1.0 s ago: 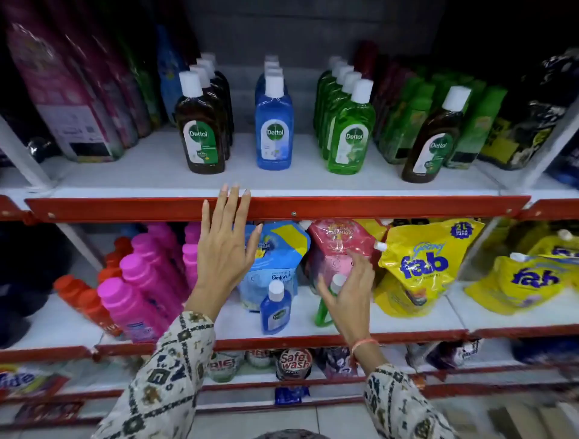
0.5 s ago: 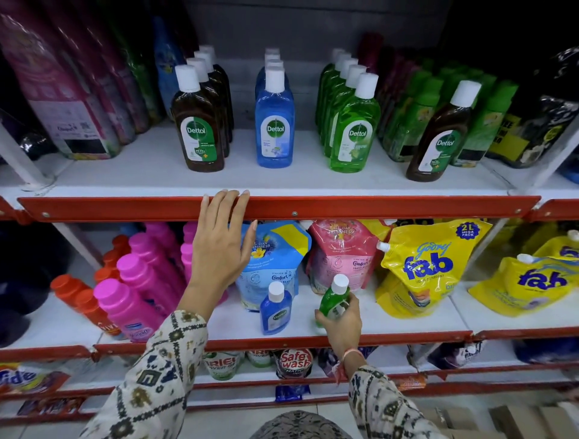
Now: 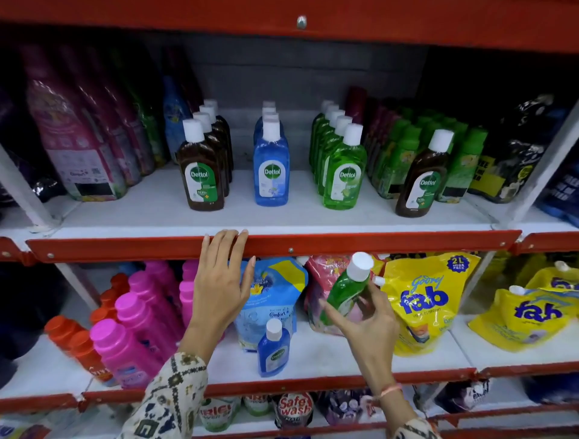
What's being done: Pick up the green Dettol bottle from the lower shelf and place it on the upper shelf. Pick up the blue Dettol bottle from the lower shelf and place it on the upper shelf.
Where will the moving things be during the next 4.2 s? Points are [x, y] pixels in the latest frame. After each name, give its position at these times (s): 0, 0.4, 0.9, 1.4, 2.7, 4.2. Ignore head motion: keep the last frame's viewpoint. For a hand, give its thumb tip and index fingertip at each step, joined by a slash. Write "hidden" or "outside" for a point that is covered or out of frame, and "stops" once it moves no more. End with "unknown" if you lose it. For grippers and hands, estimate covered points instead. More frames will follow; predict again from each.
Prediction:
green Dettol bottle: [346, 290] [366, 182] [358, 185] stops
blue Dettol bottle: [273, 349] [273, 349] [273, 349] [273, 349] [278, 243] [281, 187]
left hand: [249, 256]/[240, 231] [249, 259]/[242, 232] [249, 261]/[243, 234] [248, 258]/[241, 236] [222, 259]/[218, 233] [264, 253]/[253, 222]
right hand: [322, 303]/[358, 280] [338, 194]/[386, 172] [334, 185]/[369, 181] [341, 201]/[388, 183] [258, 259]/[305, 223] [400, 198]/[440, 190]

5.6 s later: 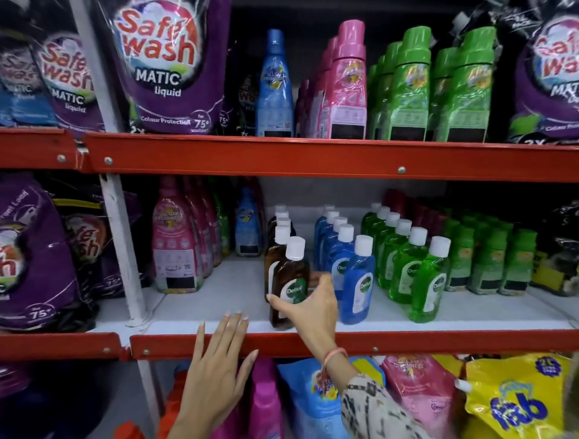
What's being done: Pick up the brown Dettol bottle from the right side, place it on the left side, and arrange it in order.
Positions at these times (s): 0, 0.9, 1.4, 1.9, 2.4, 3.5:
left hand: [254, 350]/[245, 322] [246, 289]/[271, 291] [286, 295]/[314, 294] [345, 271]/[357, 282] [339, 273]/[340, 282] [426, 273]/[417, 288]
right hand: [266, 296]/[310, 278] [293, 302]/[298, 293] [386, 281]/[381, 280] [383, 270]/[358, 305] [381, 274]/[362, 306] [465, 280]/[447, 305]

